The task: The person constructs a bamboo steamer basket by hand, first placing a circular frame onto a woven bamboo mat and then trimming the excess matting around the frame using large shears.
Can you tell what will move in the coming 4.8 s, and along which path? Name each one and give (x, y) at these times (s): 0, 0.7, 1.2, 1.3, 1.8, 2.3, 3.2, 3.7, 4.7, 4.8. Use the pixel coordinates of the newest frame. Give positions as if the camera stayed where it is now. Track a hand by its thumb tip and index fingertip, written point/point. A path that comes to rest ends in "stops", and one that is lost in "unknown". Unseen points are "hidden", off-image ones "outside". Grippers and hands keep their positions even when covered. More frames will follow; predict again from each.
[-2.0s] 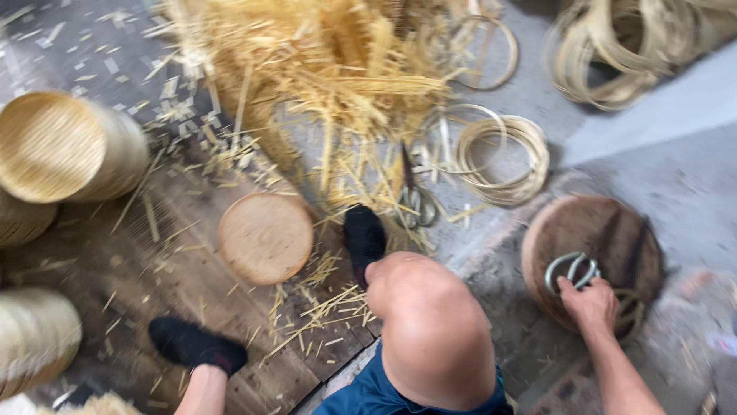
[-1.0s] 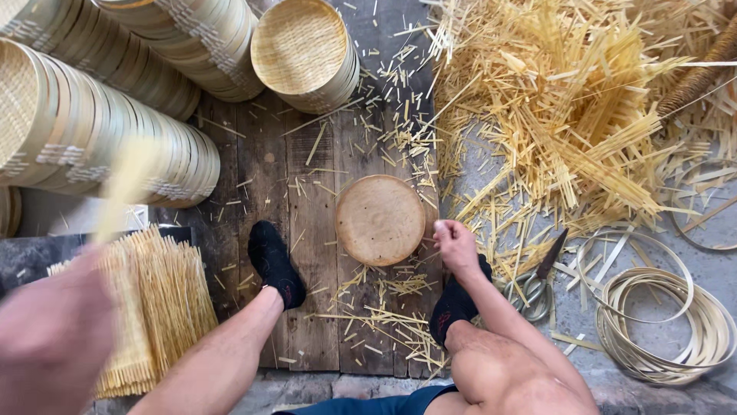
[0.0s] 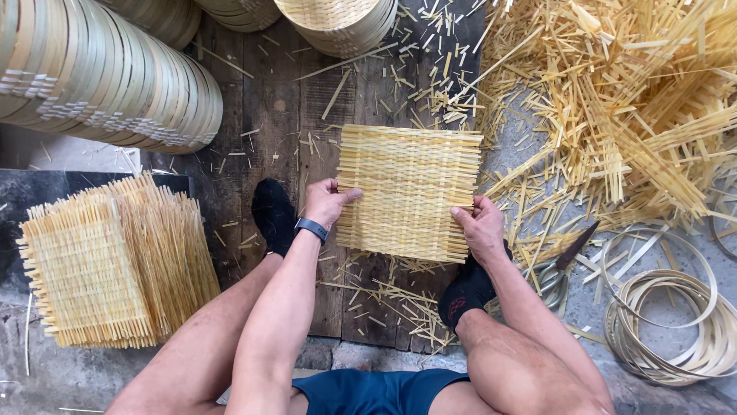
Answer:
woven bamboo mat: (409, 193) (410, 188) (415, 179) stops
thin bamboo hoop: (659, 277) (659, 277) (682, 298) (686, 302) (577, 324) (490, 330) (447, 215) (444, 193) (413, 184) (411, 182)
left hand: (358, 193)/(352, 186) (397, 243)/(427, 199) (411, 248)/(436, 201) (411, 249)/(436, 200) (560, 285)/(556, 259) (433, 204)/(453, 271) (384, 165)/(379, 190) (368, 161)/(372, 184) (362, 181)/(356, 173) (361, 180)/(355, 172)
right hand: (454, 209)/(460, 199) (458, 204)/(468, 198) (640, 310)/(649, 306) (659, 315)/(662, 311) (613, 286)/(625, 270) (454, 284)/(452, 277) (537, 180)/(541, 219) (538, 172)/(527, 203) (463, 186)/(469, 178) (464, 185)/(471, 179)

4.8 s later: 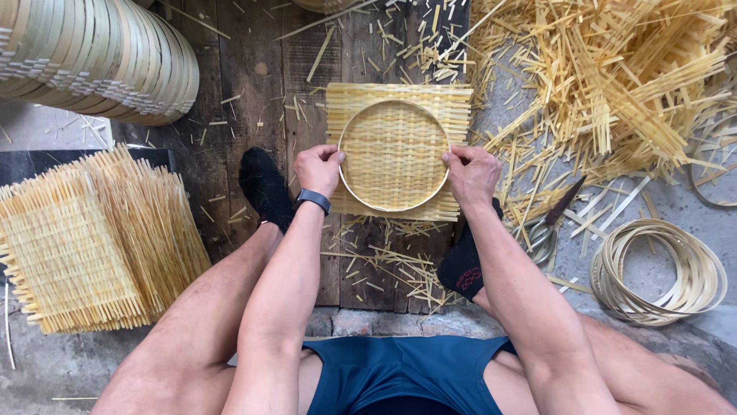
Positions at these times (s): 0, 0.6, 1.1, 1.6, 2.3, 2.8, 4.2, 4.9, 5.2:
woven bamboo mat: (396, 151) (396, 151) (396, 151) (396, 151) (414, 133) (401, 156) (448, 133) (453, 172) (357, 141)
thin bamboo hoop: (394, 156) (395, 154) (394, 153) (393, 156) (402, 142) (400, 151) stops
large green-handled shears: (548, 224) (548, 224) (548, 224) (548, 224) (548, 224) (548, 224) (544, 227) (534, 192) (456, 167)
left hand: (342, 153)/(336, 146) (346, 155)/(336, 149) (343, 151)/(340, 146) (349, 148)/(342, 136) (396, 94)/(399, 85) (401, 94)/(392, 105) (380, 211)/(385, 188) (419, 177)/(422, 126) (416, 183)/(425, 132)
right hand: (447, 154)/(454, 147) (447, 152)/(452, 147) (447, 152)/(453, 147) (420, 163)/(439, 134) (377, 173)/(379, 137) (412, 98)/(409, 97) (516, 246)/(542, 244) (508, 219)/(508, 222) (447, 188)/(452, 197)

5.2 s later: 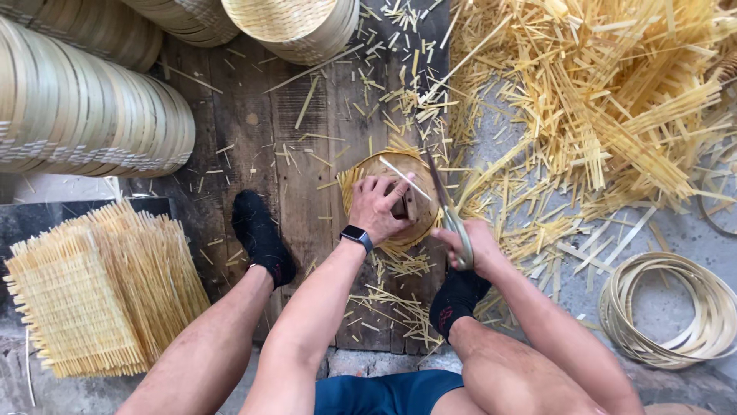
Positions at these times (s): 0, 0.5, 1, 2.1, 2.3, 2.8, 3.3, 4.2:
woven bamboo mat: (349, 184) (361, 183) (362, 180) (358, 192) (359, 190) (350, 206) (347, 201) (383, 151)
large green-handled shears: (447, 207) (463, 206) (466, 195) (470, 189) (458, 184) (474, 191) (462, 188) (468, 186)
left hand: (409, 223)/(413, 175) (430, 219)/(413, 185) (421, 230)/(415, 190) (425, 228)/(407, 172) (421, 230)/(414, 174) (399, 237)/(424, 196) (427, 224)/(405, 178) (403, 235)/(423, 206)
right hand: (438, 228)/(446, 237) (464, 225)/(495, 212) (473, 199)/(493, 199) (479, 195)/(498, 187) (475, 189)/(492, 186) (485, 192)/(496, 187) (475, 213)/(498, 190) (476, 197)/(500, 185)

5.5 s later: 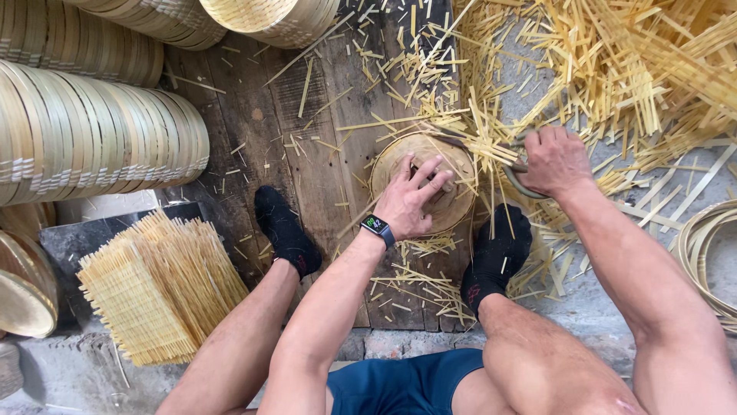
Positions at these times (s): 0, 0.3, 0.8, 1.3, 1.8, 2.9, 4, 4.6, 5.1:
round wooden mold with handle: (423, 182) (421, 185) (418, 188) (427, 207) (427, 205) (424, 182) (449, 170) (471, 194) (498, 201)
woven bamboo mat: hidden hidden hidden hidden hidden hidden hidden (419, 179) (397, 173)
thin bamboo hoop: (423, 182) (421, 185) (418, 188) (432, 204) (430, 203) (423, 183) (436, 169) (417, 179) (394, 174)
large green-handled shears: (495, 153) (495, 152) (568, 144) (570, 154) stops
left hand: (427, 216)/(449, 173) (413, 216)/(450, 185) (437, 210)/(446, 182) (438, 156)/(428, 148) (435, 156)/(426, 152) (407, 222)/(408, 217) (408, 174)/(413, 154) (376, 165)/(385, 147) (401, 172)/(383, 158)
right hand: (515, 164)/(537, 143) (520, 173)/(535, 148) (550, 148)/(576, 156) (474, 195)/(481, 190) (471, 188)/(476, 187) (462, 206)/(459, 209) (444, 198)/(483, 148) (499, 193)/(477, 178) (536, 206)/(513, 186)

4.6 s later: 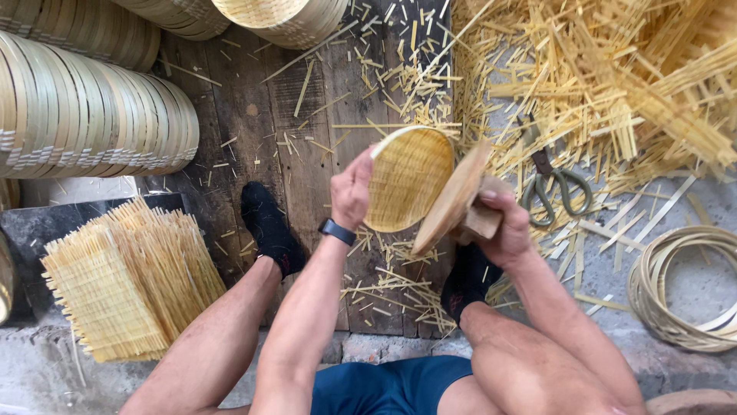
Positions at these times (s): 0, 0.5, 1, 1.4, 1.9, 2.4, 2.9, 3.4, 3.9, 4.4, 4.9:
round wooden mold with handle: (456, 199) (481, 210) (472, 216) (469, 219) (476, 221) (428, 198) (433, 182) (432, 179) hidden hidden hidden
woven bamboo mat: (409, 179) (388, 174) (405, 133) outside outside outside stops
thin bamboo hoop: (408, 179) (386, 174) (405, 133) outside outside outside stops
woven bamboo mat with protruding ribs: hidden hidden (101, 298) (101, 298) (101, 298) (101, 298) (122, 323) (108, 333) (360, 200) (419, 186) (417, 181)
left hand: (367, 163)/(377, 148) (390, 174)/(374, 159) (384, 191)/(398, 180) (274, 4)/outside (277, 18)/outside (377, 176)/(379, 166) (182, 287)/(120, 269) (90, 349)/(86, 343) (353, 274)/(357, 261) (367, 198)/(353, 186) (366, 197)/(352, 179)
right hand: (483, 199)/(464, 184) (516, 215)/(495, 196) (508, 223)/(486, 201) (502, 226)/(484, 208) (509, 228)/(490, 215) (483, 191)/(452, 187) (455, 217)/(441, 223) (467, 230)/(465, 238) (513, 199)/(476, 204) (467, 200)/(471, 189) (552, 214)/(568, 208)

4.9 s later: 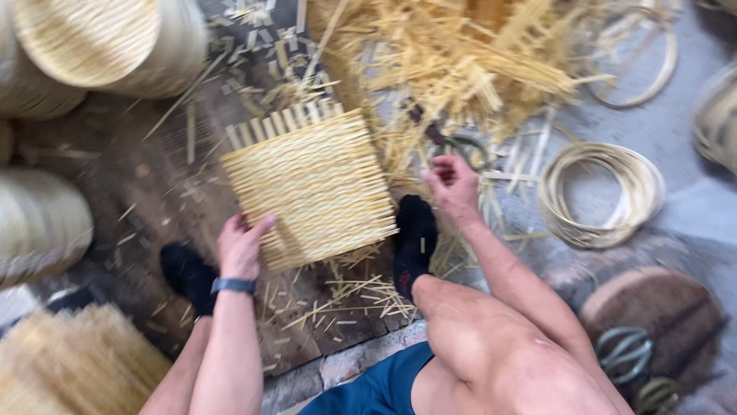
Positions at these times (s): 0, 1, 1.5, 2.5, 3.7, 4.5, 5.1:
thin bamboo hoop: hidden (583, 178) (594, 174) (581, 160) (364, 281) (289, 161) (260, 159)
left hand: (269, 220)/(250, 209) (216, 206)/(193, 199) (221, 205)/(201, 198) (298, 191)/(278, 170) (258, 174)/(302, 226) (197, 176)/(215, 205) (171, 184)/(197, 209)
right hand: (427, 174)/(437, 164) (544, 202)/(553, 195) (561, 202)/(559, 199) (619, 193)/(601, 207) (313, 222)/(308, 220) (376, 123)/(356, 156) (362, 150)/(357, 189)

